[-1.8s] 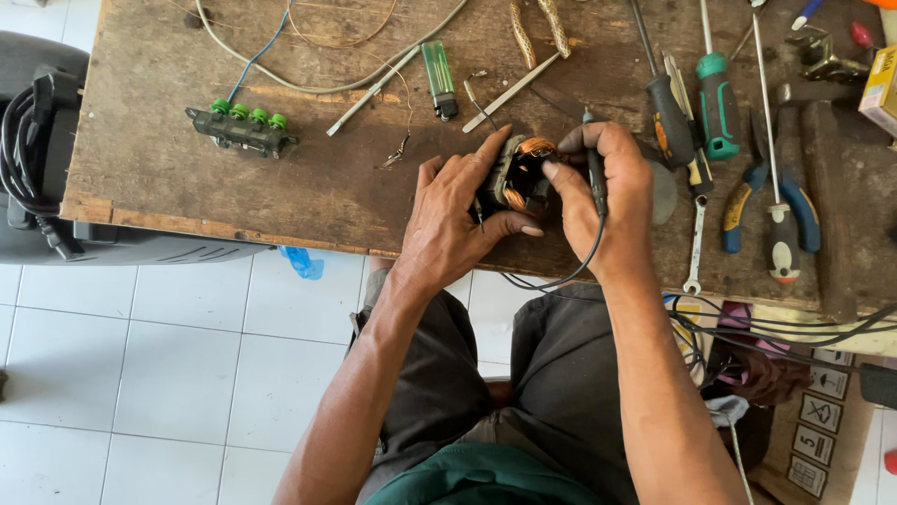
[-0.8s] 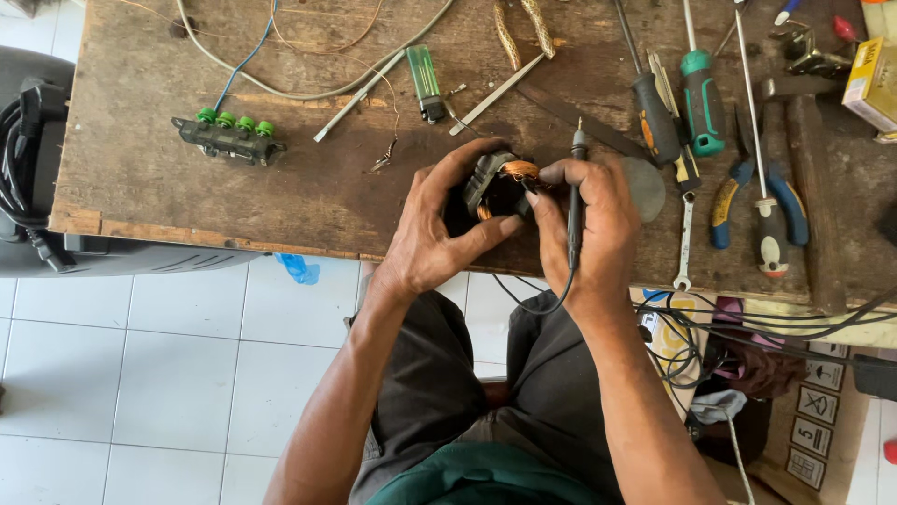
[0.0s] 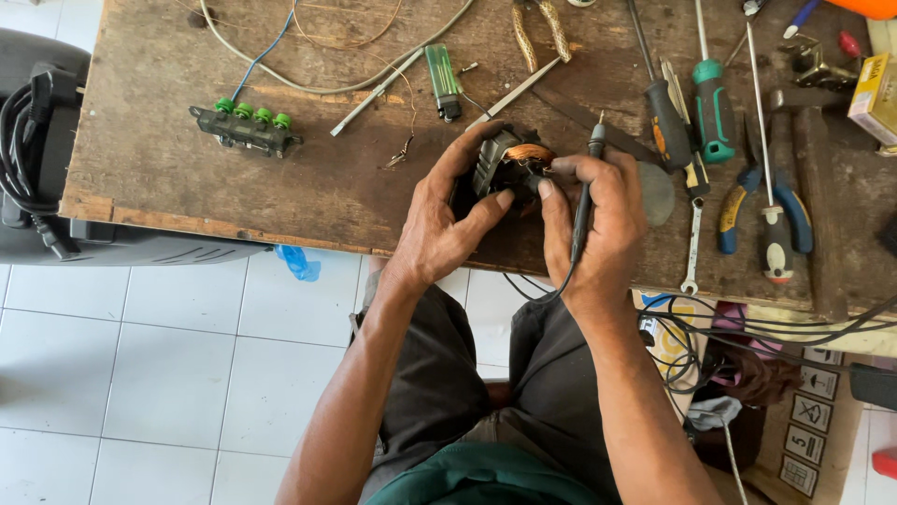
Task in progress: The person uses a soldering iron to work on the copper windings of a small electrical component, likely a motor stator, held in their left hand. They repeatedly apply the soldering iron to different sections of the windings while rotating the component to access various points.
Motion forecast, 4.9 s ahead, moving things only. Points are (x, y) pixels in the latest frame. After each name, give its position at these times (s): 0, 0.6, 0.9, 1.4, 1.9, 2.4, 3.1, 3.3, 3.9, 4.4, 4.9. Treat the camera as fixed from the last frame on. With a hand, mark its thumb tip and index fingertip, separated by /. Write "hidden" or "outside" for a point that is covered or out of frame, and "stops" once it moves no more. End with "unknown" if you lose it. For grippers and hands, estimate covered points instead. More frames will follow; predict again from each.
black corded pen-shaped probe (soldering iron): (587, 192) (608, 195) (636, 216) (618, 207) (619, 195) (616, 189) (607, 199) (609, 199) (614, 184) (617, 193) (606, 204)
right hand: (550, 177)/(559, 166) (573, 175)/(580, 159) (600, 187)/(603, 155) (575, 180)/(582, 172) (574, 176)/(575, 165) (585, 179)/(581, 163) (562, 175)/(571, 165) (560, 175)/(569, 170) (566, 169)/(572, 159) (572, 175)/(577, 163) (564, 183)/(571, 174)

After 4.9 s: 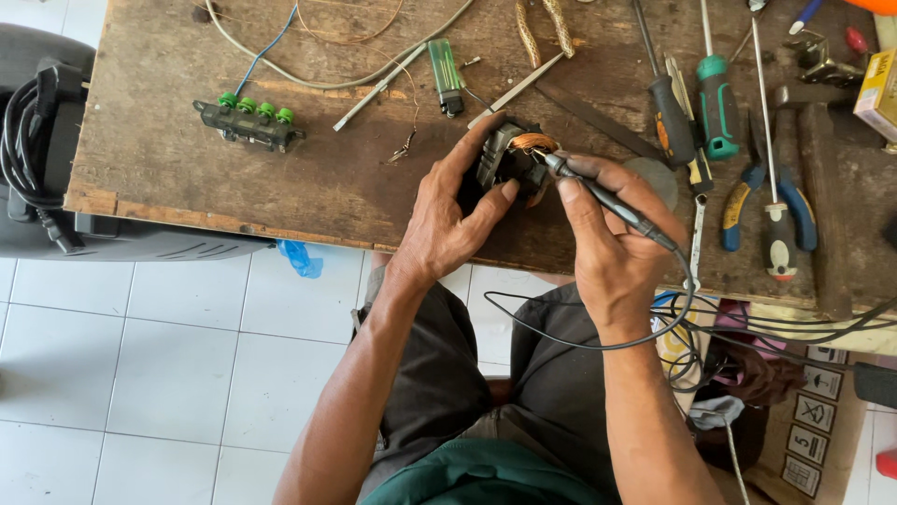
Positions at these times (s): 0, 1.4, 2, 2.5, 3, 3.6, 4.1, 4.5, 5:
black corded pen-shaped probe (soldering iron): (608, 199) (611, 199) (606, 195) (619, 191) (618, 194) (630, 177) (573, 213) (570, 210) (589, 216)
right hand: (566, 178)/(573, 169) (568, 171)/(576, 165) (560, 170)/(569, 163) (569, 164)/(577, 156) (574, 165)/(582, 161) (575, 156)/(583, 153) (556, 181)/(541, 148) stops

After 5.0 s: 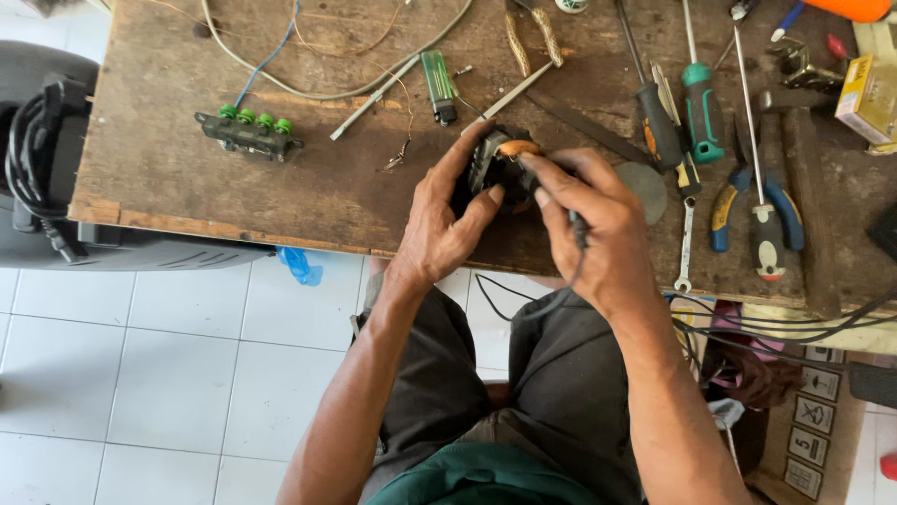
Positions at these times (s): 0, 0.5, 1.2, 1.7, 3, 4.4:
black corded pen-shaped probe (soldering iron): (576, 217) (575, 223) (541, 221) (534, 217) stops
left hand: (494, 192)/(490, 126) (497, 191)/(487, 120) (504, 183)/(488, 119) (503, 158)/(503, 125) (520, 188)/(512, 192) (505, 163)/(508, 129)
right hand: (541, 187)/(523, 154) (530, 193)/(550, 142) (491, 207)/(551, 124) (485, 204)/(539, 129) (514, 199)/(547, 139) (483, 207)/(532, 134)

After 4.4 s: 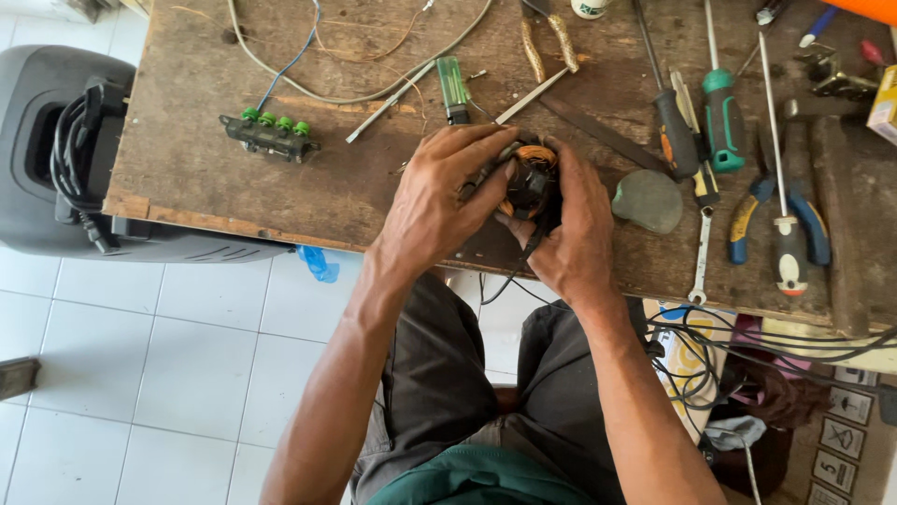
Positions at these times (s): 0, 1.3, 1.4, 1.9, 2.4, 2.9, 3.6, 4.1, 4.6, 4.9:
motor stator with copper windings: (524, 180) (523, 173) (524, 173) (523, 175) (514, 162) (511, 161) (512, 165) (514, 170) stops
black corded pen-shaped probe (soldering iron): (540, 229) (537, 228) (536, 227) (538, 231) (540, 226) (545, 222) (609, 182) (586, 189) (587, 181) (573, 179)
left hand: (514, 170)/(518, 136) (509, 200)/(487, 134) (521, 209)/(485, 125) (536, 226)/(497, 122) (531, 208)/(489, 123) (539, 210)/(483, 104) (542, 217)/(493, 116) (541, 218)/(498, 122) stops
right hand: (493, 213)/(544, 141) (499, 202)/(553, 137) (507, 203)/(557, 140) (524, 205)/(563, 138) (515, 200)/(560, 130) (522, 198)/(557, 127) (575, 168)/(586, 152) (555, 170)/(565, 158) (551, 163)/(559, 155) (540, 158)/(549, 149)

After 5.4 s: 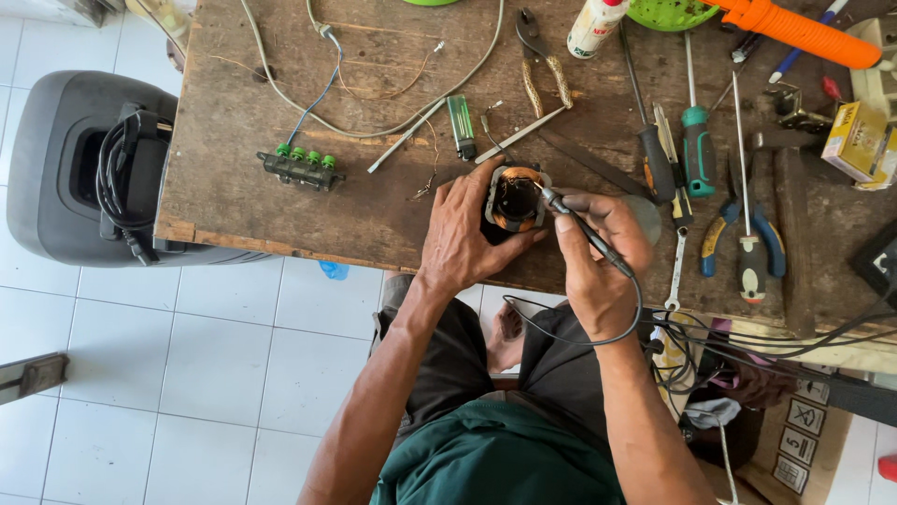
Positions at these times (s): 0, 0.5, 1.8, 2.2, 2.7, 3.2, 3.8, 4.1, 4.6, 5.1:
black corded pen-shaped probe (soldering iron): (586, 230) (573, 231) (572, 216) (599, 236) (558, 244) (568, 236) (577, 229) (580, 229) (583, 234) (587, 231)
right hand: (563, 214)/(569, 202) (549, 210)/(552, 200) (549, 213)/(554, 189) (583, 221)/(586, 198) (544, 225)/(547, 207) (554, 218)/(557, 203) (556, 215)/(560, 203) (559, 216)/(562, 204) (565, 222)/(568, 206) (563, 211)/(562, 195)

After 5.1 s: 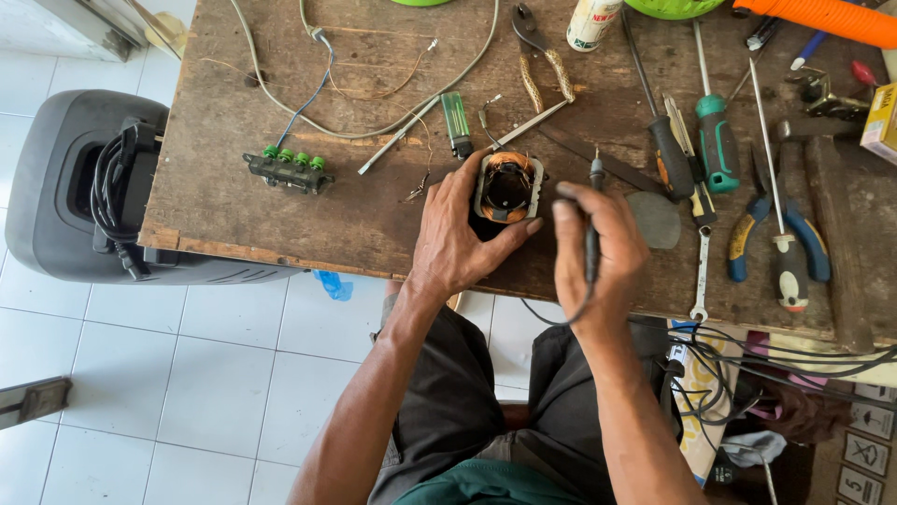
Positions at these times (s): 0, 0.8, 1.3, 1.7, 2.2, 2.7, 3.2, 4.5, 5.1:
right hand: (564, 200)/(563, 183) (583, 189)/(585, 178) (560, 202)/(563, 188) (562, 205)/(564, 190) (564, 204)/(567, 190) (564, 202)/(566, 190) (566, 202)/(566, 190) (561, 208)/(569, 182) (559, 205)/(568, 185)

